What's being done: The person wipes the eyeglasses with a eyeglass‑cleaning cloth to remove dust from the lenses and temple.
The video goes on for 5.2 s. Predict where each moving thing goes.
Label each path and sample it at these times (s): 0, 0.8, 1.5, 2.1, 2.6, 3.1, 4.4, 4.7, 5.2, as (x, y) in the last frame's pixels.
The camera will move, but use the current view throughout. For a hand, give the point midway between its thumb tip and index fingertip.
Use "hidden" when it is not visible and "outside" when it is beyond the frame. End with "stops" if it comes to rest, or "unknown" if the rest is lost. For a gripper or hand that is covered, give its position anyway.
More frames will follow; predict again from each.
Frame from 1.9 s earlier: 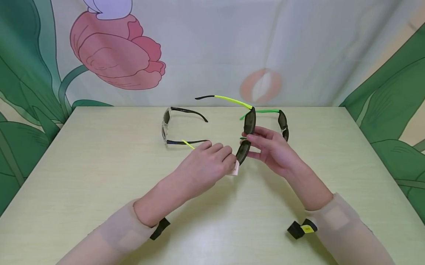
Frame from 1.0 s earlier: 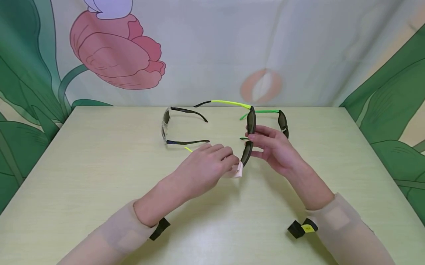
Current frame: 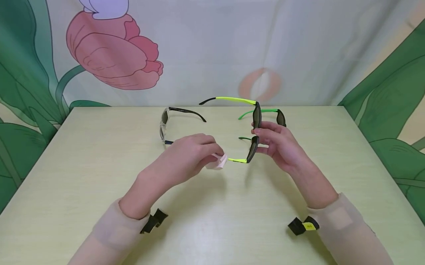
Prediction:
black sunglasses with neon yellow temples: (256, 132) (264, 133) (256, 134) (251, 133) (250, 133) (255, 131) (267, 128) (267, 131) (260, 136)
pale pink cleaning cloth: (218, 162) (203, 152) (217, 158) (232, 166) (235, 166) (233, 163) (207, 151) (196, 140) (193, 131)
left hand: (214, 157) (199, 149) (212, 153) (225, 159) (228, 160) (225, 158) (201, 148) (194, 139) (190, 130)
right hand: (245, 129) (252, 130) (246, 131) (242, 130) (240, 130) (244, 128) (253, 125) (254, 128) (249, 131)

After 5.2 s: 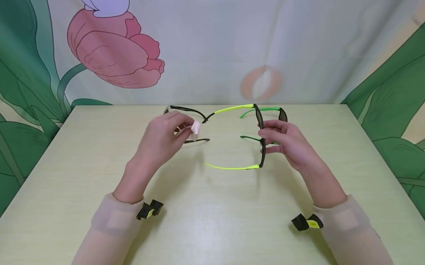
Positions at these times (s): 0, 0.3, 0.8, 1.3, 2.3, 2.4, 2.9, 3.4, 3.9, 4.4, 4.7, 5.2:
black sunglasses with neon yellow temples: (262, 135) (254, 143) (243, 150) (233, 161) (240, 154) (242, 151) (254, 139) (246, 147) (236, 158) (230, 165) (236, 160) (241, 154)
pale pink cleaning cloth: (195, 130) (194, 128) (205, 134) (213, 139) (205, 132) (203, 131) (187, 124) (192, 125) (207, 136) (214, 139) (210, 135) (204, 132)
left hand: (191, 129) (191, 127) (200, 132) (209, 135) (202, 130) (200, 129) (185, 124) (188, 125) (202, 134) (210, 136) (206, 133) (200, 131)
right hand: (251, 130) (243, 136) (234, 144) (223, 153) (230, 145) (232, 143) (243, 134) (236, 141) (225, 150) (220, 155) (225, 151) (231, 145)

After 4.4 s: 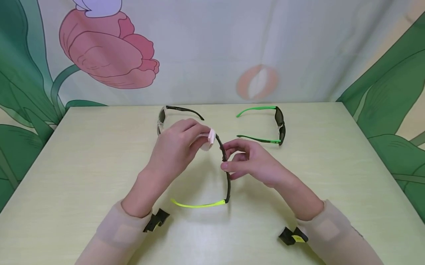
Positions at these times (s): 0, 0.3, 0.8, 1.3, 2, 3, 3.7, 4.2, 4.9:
black sunglasses with neon yellow temples: (226, 165) (232, 159) (237, 153) (243, 144) (253, 121) (243, 118) (235, 121) (232, 123) (232, 123)
pale pink cleaning cloth: (209, 139) (205, 135) (199, 132) (190, 132) (178, 137) (183, 146) (185, 148) (184, 150) (183, 160)
left hand: (206, 136) (201, 133) (195, 131) (188, 129) (177, 135) (181, 144) (182, 146) (182, 148) (182, 156)
right hand: (216, 155) (221, 150) (227, 145) (233, 139) (242, 119) (234, 117) (231, 119) (230, 116) (199, 137)

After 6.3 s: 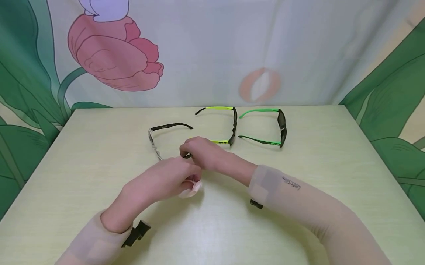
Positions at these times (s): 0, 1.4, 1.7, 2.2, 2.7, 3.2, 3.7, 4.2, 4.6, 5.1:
clear-framed sunglasses with blue lenses: (153, 144) (159, 144) (160, 143) (171, 136) (181, 126) (188, 126) (187, 128) (185, 126) (188, 123) (193, 123)
pale pink cleaning cloth: (192, 189) (189, 199) (192, 197) (201, 177) (203, 156) (192, 136) (197, 135) (204, 135) (204, 133) (200, 133)
left hand: (186, 178) (183, 187) (185, 185) (196, 172) (197, 153) (187, 136) (194, 136) (201, 138) (199, 139) (197, 137)
right hand: (186, 156) (184, 148) (186, 142) (199, 134) (211, 130) (216, 130) (216, 134) (214, 133) (219, 130) (222, 130)

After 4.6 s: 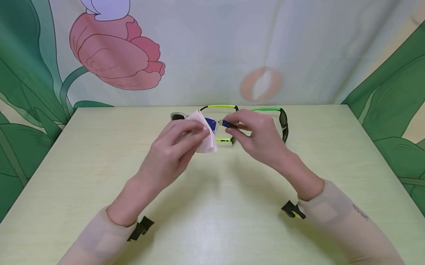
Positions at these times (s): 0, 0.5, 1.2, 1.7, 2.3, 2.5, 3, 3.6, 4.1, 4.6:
clear-framed sunglasses with blue lenses: (189, 122) (194, 122) (188, 125) (191, 126) (196, 123) (194, 125) (191, 128) (195, 124) (204, 122) (208, 119)
pale pink cleaning cloth: (205, 132) (201, 132) (208, 129) (210, 130) (208, 131) (211, 130) (214, 130) (209, 134) (196, 130) (192, 125)
left hand: (200, 138) (198, 137) (207, 138) (205, 137) (202, 137) (206, 137) (209, 137) (204, 139) (190, 132) (187, 129)
right hand: (220, 129) (224, 129) (221, 131) (222, 130) (224, 129) (224, 130) (222, 131) (225, 128) (233, 126) (237, 123)

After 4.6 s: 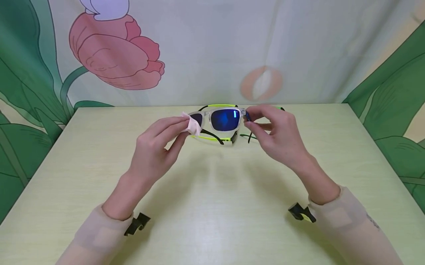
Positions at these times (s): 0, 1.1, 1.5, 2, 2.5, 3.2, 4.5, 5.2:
clear-framed sunglasses with blue lenses: (207, 119) (209, 122) (210, 120) (206, 124) (208, 126) (212, 128) (209, 153) (213, 156)
pale pink cleaning cloth: (192, 125) (200, 130) (194, 130) (200, 132) (199, 132) (185, 123) (203, 155) (209, 158)
left hand: (186, 128) (195, 134) (190, 133) (195, 135) (193, 134) (181, 124) (200, 151) (203, 155)
right hand: (237, 123) (238, 123) (239, 122) (236, 126) (237, 127) (240, 128) (234, 145) (235, 140)

